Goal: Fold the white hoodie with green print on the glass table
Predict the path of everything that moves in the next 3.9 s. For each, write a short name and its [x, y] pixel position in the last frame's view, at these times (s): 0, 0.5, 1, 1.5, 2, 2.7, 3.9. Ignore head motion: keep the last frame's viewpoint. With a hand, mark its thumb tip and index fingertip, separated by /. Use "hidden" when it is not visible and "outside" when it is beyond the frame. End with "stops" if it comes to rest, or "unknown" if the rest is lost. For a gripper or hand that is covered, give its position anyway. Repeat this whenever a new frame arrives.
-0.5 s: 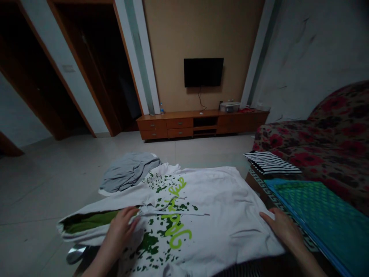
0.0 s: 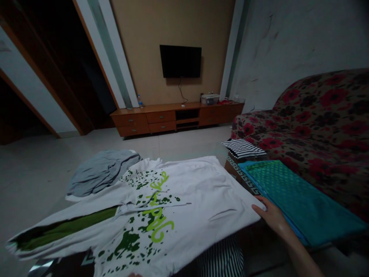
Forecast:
white hoodie with green print: [170, 208] [173, 209] [178, 199] [178, 201] [177, 203] [181, 198] [182, 209]
right hand: [254, 205]/[253, 199] [247, 184]/[244, 182] [215, 161]/[214, 159] [214, 161]/[211, 160] [214, 158]/[213, 160] [212, 151]/[210, 150] [217, 175]/[216, 170]

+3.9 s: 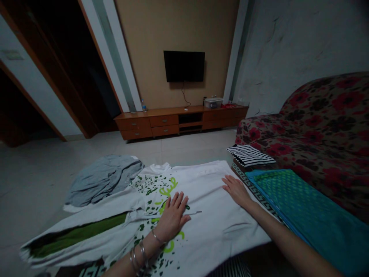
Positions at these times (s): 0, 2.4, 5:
white hoodie with green print: [187, 213] [187, 213] [169, 209]
left hand: [189, 217]/[189, 198] outside outside
right hand: [224, 186]/[222, 179] [179, 225]/[175, 226] unknown

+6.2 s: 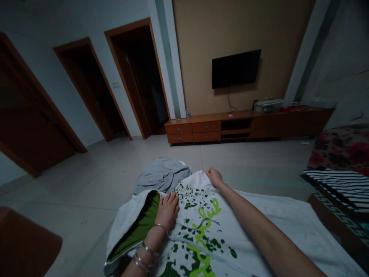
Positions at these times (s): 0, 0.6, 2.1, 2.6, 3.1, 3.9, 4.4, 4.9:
white hoodie with green print: [228, 240] [229, 249] [233, 273] [236, 262] [239, 252] [225, 222] [227, 217] [224, 225]
right hand: [208, 173]/[208, 174] [217, 182]/[213, 179] outside unknown

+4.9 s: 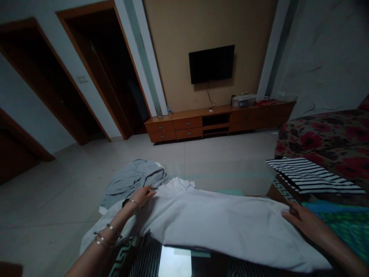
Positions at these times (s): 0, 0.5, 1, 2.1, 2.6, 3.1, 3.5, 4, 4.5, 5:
white hoodie with green print: [199, 223] [200, 231] outside outside outside outside outside outside outside outside
left hand: [156, 191]/[154, 192] [146, 222]/[146, 218] outside outside outside outside/[130, 268] outside outside [139, 268]/[137, 264] [134, 269]/[131, 272]

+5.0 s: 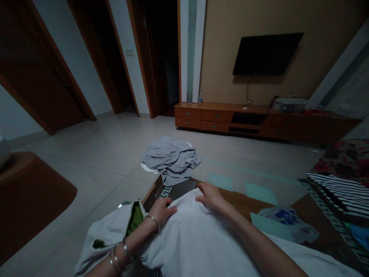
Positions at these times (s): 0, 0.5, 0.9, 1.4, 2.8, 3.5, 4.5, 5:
white hoodie with green print: [210, 248] [208, 249] [207, 248] [205, 246] [206, 239] [216, 241] [229, 242] [232, 238]
left hand: [175, 208]/[172, 210] [174, 209]/[172, 210] [175, 203]/[172, 208] [176, 202]/[173, 205] [195, 189]/[192, 188] [195, 193]/[199, 187] [240, 211]/[239, 213] [236, 201]/[234, 204]
right hand: [197, 198]/[198, 189] [202, 200]/[197, 186] [200, 186]/[197, 186] [206, 179]/[206, 182] [212, 199]/[212, 194] [245, 214]/[236, 210] [274, 227]/[275, 228] [278, 219]/[277, 220]

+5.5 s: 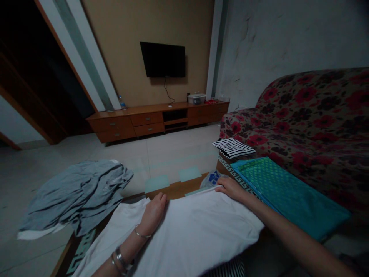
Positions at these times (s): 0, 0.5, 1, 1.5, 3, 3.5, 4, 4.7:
white hoodie with green print: [170, 237] [174, 230] [161, 262] [161, 262] outside outside [148, 268] [147, 272]
left hand: [165, 202]/[166, 204] [164, 200]/[169, 195] [129, 245]/[134, 226] outside/[115, 256] unknown
right hand: [215, 187]/[218, 187] [222, 176]/[218, 175] [216, 203]/[211, 192] unknown

